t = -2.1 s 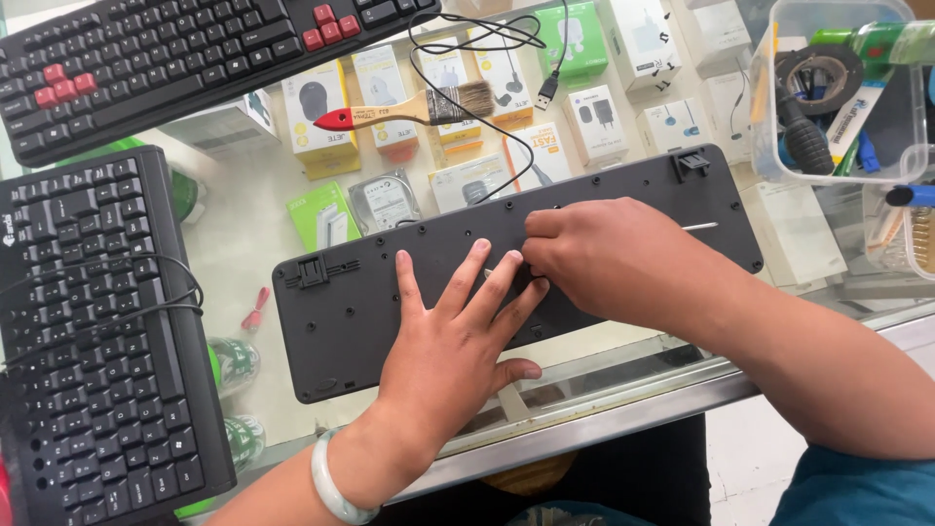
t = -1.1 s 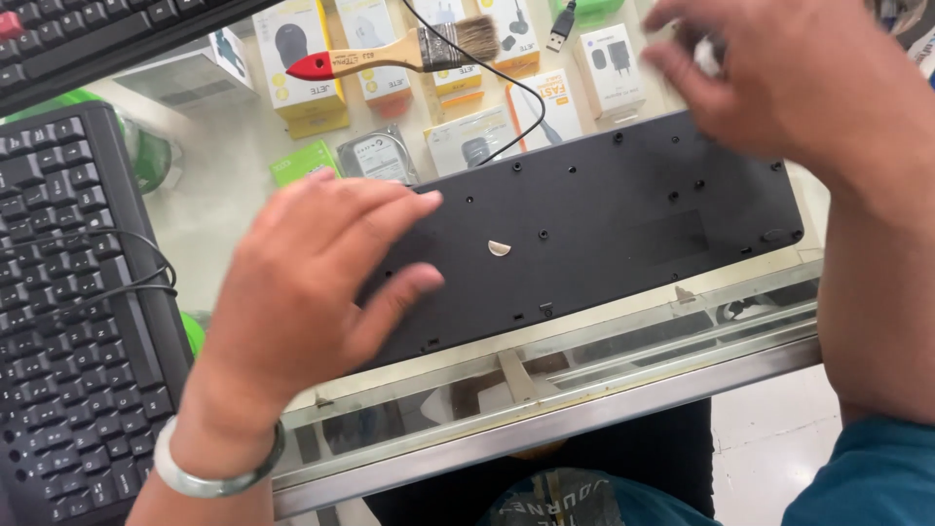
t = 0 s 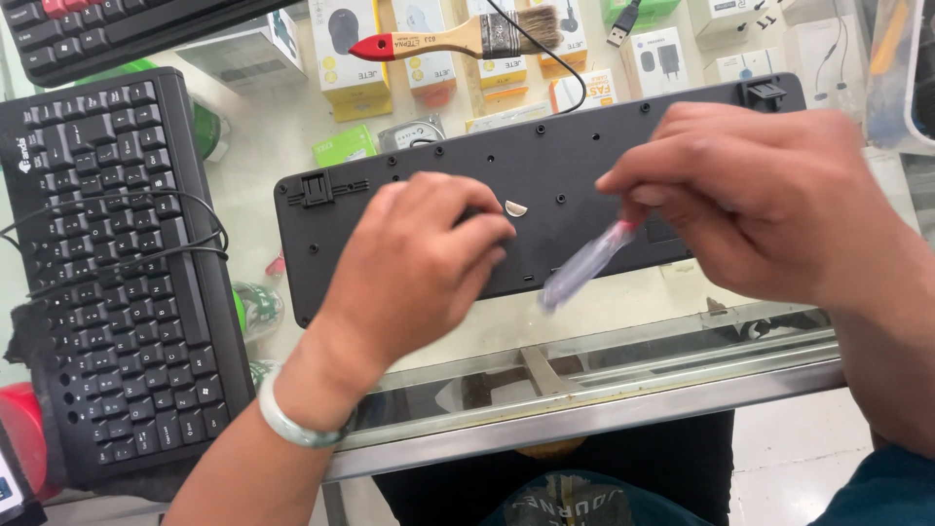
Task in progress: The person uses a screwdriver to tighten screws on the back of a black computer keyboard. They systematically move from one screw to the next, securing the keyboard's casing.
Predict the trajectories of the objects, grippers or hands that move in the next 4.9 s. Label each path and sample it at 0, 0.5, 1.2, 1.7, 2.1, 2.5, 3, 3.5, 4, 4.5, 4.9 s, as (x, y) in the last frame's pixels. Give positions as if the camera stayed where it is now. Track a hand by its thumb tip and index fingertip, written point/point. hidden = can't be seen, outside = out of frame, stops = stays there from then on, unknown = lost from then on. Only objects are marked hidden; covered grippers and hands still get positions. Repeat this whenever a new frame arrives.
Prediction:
clear-handled screwdriver with red collar: (611, 241) (534, 336) (603, 229) (618, 258) (598, 273) (597, 275) (595, 278) (593, 282) (586, 285) (579, 289) (597, 279)
left hand: (497, 249)/(497, 234) (479, 258)/(503, 197) (546, 279)/(548, 244) (548, 285)/(549, 261) (548, 283)/(550, 261) (549, 284)/(550, 260) (547, 285)/(539, 271) (547, 285)/(551, 255) stops
right hand: (646, 176)/(612, 185) (536, 465)/(491, 431) (602, 248)/(593, 218) (632, 265)/(635, 202) (609, 279)/(611, 249) (600, 383)/(577, 287) (605, 267)/(546, 269) (590, 289)/(603, 244) (590, 291)/(605, 269) (622, 280)/(593, 289) (605, 281)/(617, 275)

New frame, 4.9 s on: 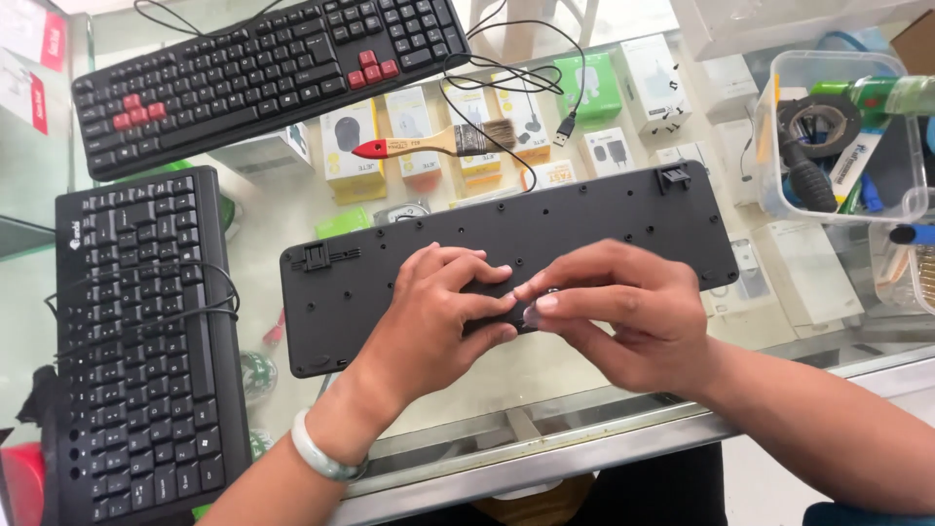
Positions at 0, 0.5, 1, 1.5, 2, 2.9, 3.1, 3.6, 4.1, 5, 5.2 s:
black keyboard with screw holes and flip feet: (511, 267) (511, 267) (511, 267) (511, 267) (511, 267) (511, 267) (511, 267) (511, 267) (511, 267) (503, 309) (505, 308)
clear-handled screwdriver with red collar: (533, 314) (550, 322) (543, 306) (536, 305) (542, 308) (569, 318) (609, 315) (622, 309) (695, 119) (714, 184) (673, 201)
left hand: (513, 335)/(514, 310) (513, 336)/(514, 312) (514, 334)/(513, 310) (515, 332)/(514, 308) (516, 328)/(521, 326) (510, 328)/(511, 323) (520, 350)/(527, 347) (524, 352)/(532, 348) (502, 353)/(476, 245) (642, 374)/(630, 259) (639, 359)/(631, 261)
right hand: (542, 317)/(546, 309) (542, 342)/(586, 333) (561, 304)/(564, 295) (535, 324)/(565, 298) (543, 328)/(575, 297) (534, 316)/(528, 290) (540, 341)/(524, 321) (552, 340)/(546, 341) (697, 119)/(704, 118) (742, 158)/(703, 168) (649, 195)/(657, 196)

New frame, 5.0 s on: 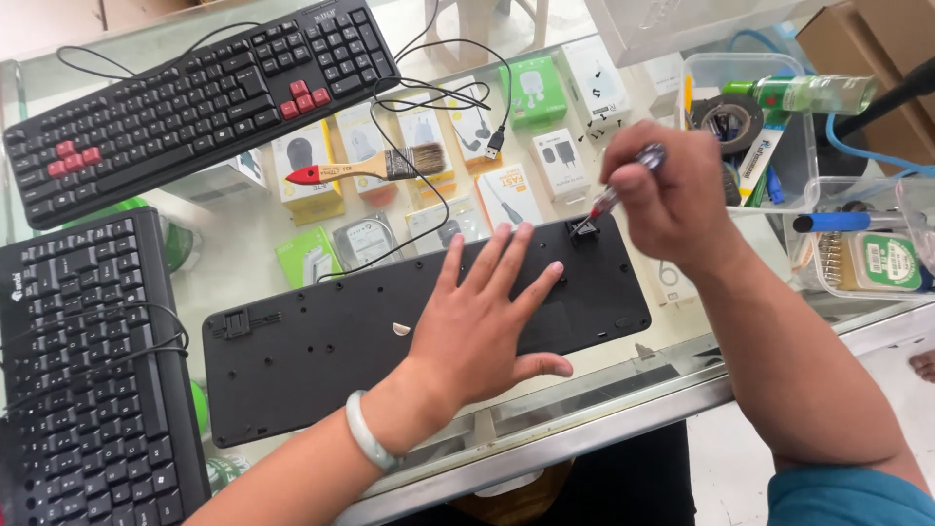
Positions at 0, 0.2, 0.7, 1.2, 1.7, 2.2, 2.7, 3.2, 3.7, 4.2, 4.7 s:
clear-handled screwdriver with red collar: (611, 196) (580, 212) (577, 208) (572, 208) (554, 224) (565, 208) (550, 220) (555, 211) (574, 204) (588, 190) (564, 212)
left hand: (575, 373)/(559, 264) (572, 359)/(562, 266) (572, 341)/(561, 265) (570, 337)/(560, 264) (570, 337)/(559, 263) (570, 336)/(560, 265) (570, 319)/(555, 266) (571, 325)/(559, 260) stops
right hand: (624, 174)/(607, 179) (555, 208)/(569, 207) (554, 208)/(568, 202) (542, 209)/(556, 180) (542, 250)/(540, 202) (550, 206)/(560, 186) (535, 232)/(544, 199) (539, 212)/(556, 190) (554, 186)/(604, 176) (612, 159)/(586, 140) (534, 223)/(560, 191)

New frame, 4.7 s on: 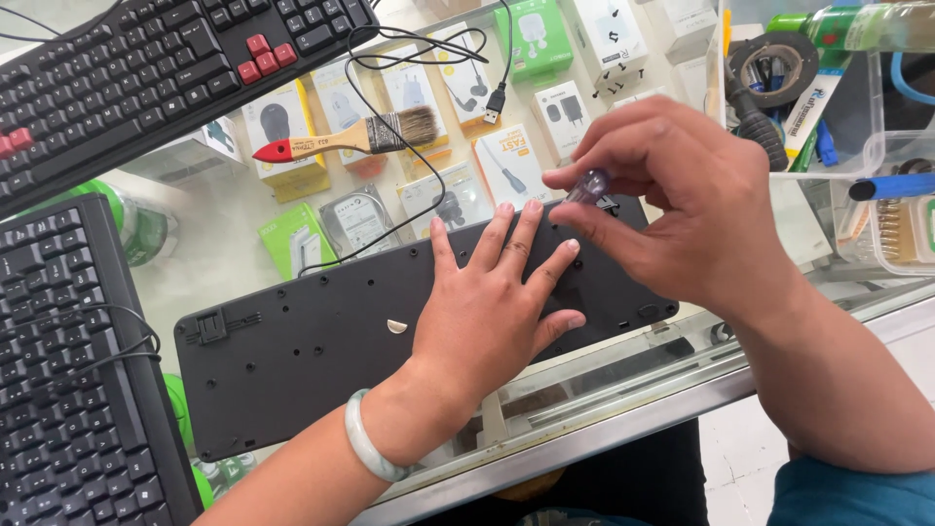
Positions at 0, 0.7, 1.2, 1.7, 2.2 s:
right hand: (545, 209)/(577, 168) (576, 168)/(566, 163) (536, 254)/(501, 229) (579, 196)/(560, 162) (645, 189)/(623, 172)

